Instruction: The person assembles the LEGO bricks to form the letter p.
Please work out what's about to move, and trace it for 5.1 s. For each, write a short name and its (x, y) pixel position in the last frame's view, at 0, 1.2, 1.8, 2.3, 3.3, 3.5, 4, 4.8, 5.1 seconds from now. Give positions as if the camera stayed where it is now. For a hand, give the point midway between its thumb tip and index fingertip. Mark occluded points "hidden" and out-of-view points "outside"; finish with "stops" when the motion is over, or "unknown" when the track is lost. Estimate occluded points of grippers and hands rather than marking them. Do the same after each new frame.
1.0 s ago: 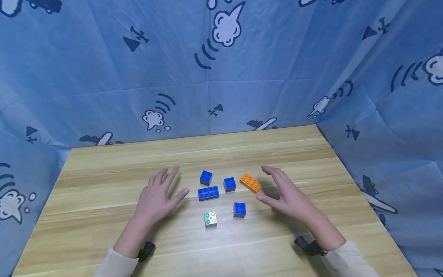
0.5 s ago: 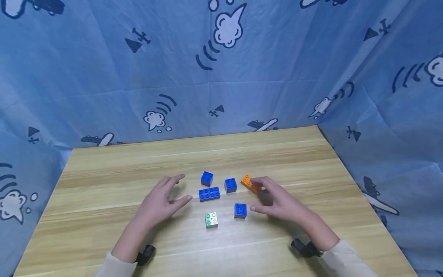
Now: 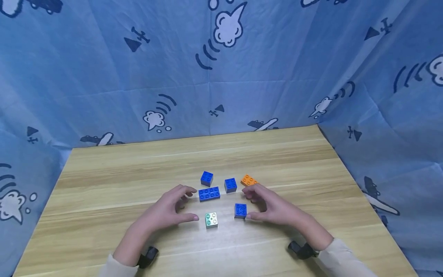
blue square LEGO brick: (240, 211) (240, 211) (240, 209) (240, 210) (237, 203) (235, 203) (229, 205) (221, 209) (219, 209)
left hand: (206, 204) (220, 220) (221, 219) stops
right hand: (251, 204) (244, 210) (245, 210) (246, 212) (243, 205) (240, 204) (234, 206) (227, 211) (225, 210)

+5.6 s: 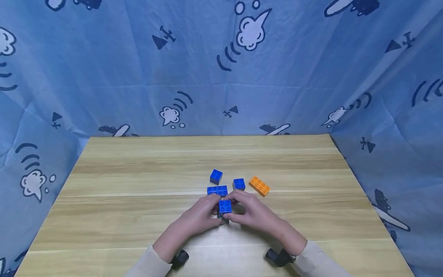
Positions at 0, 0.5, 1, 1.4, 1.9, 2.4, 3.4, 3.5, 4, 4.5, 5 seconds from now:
right hand: (231, 209) (231, 210) (231, 210) (231, 211) (231, 211) (231, 212) (231, 212) (232, 213) (238, 208) (263, 192) (272, 186)

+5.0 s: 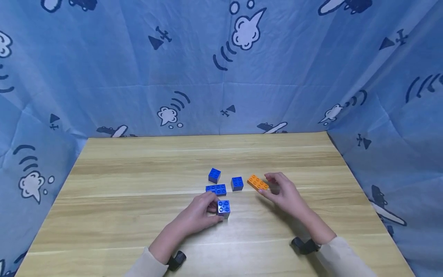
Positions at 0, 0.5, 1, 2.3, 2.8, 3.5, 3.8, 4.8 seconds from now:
orange long LEGO brick: (258, 184) (258, 184) (258, 184) (259, 184) (259, 184) (246, 191) (241, 197) (231, 205)
right hand: (270, 184) (266, 185) (265, 185) (266, 185) (265, 185) (251, 193) (246, 199) (236, 207)

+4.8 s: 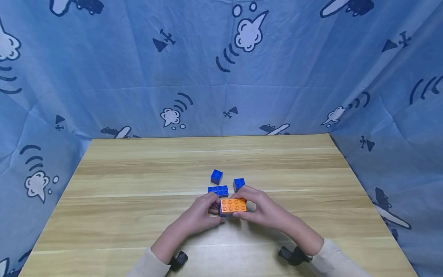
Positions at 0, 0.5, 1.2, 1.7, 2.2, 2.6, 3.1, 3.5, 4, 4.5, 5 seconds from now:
right hand: (238, 208) (237, 208) (237, 208) (237, 209) (237, 209) (237, 209) (237, 209) (238, 209) (238, 209) (239, 208) (247, 206)

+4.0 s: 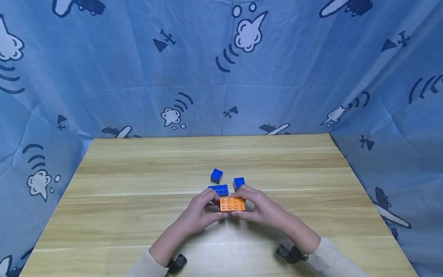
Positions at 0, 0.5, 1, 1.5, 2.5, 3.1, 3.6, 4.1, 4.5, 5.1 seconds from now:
right hand: (237, 208) (239, 207) (247, 205) (253, 195) (251, 184) (245, 184) (246, 185) (246, 187) (247, 187) (249, 184)

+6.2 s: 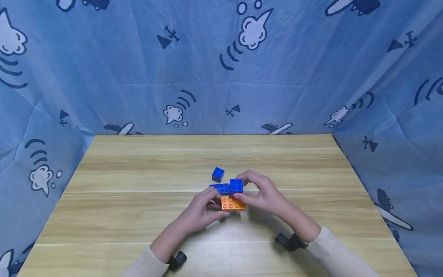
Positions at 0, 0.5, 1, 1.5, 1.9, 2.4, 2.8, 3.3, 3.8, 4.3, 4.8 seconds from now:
blue square LEGO brick: (236, 186) (233, 190) (230, 195) (229, 197) stops
right hand: (242, 189) (239, 193) (236, 198) (234, 200) stops

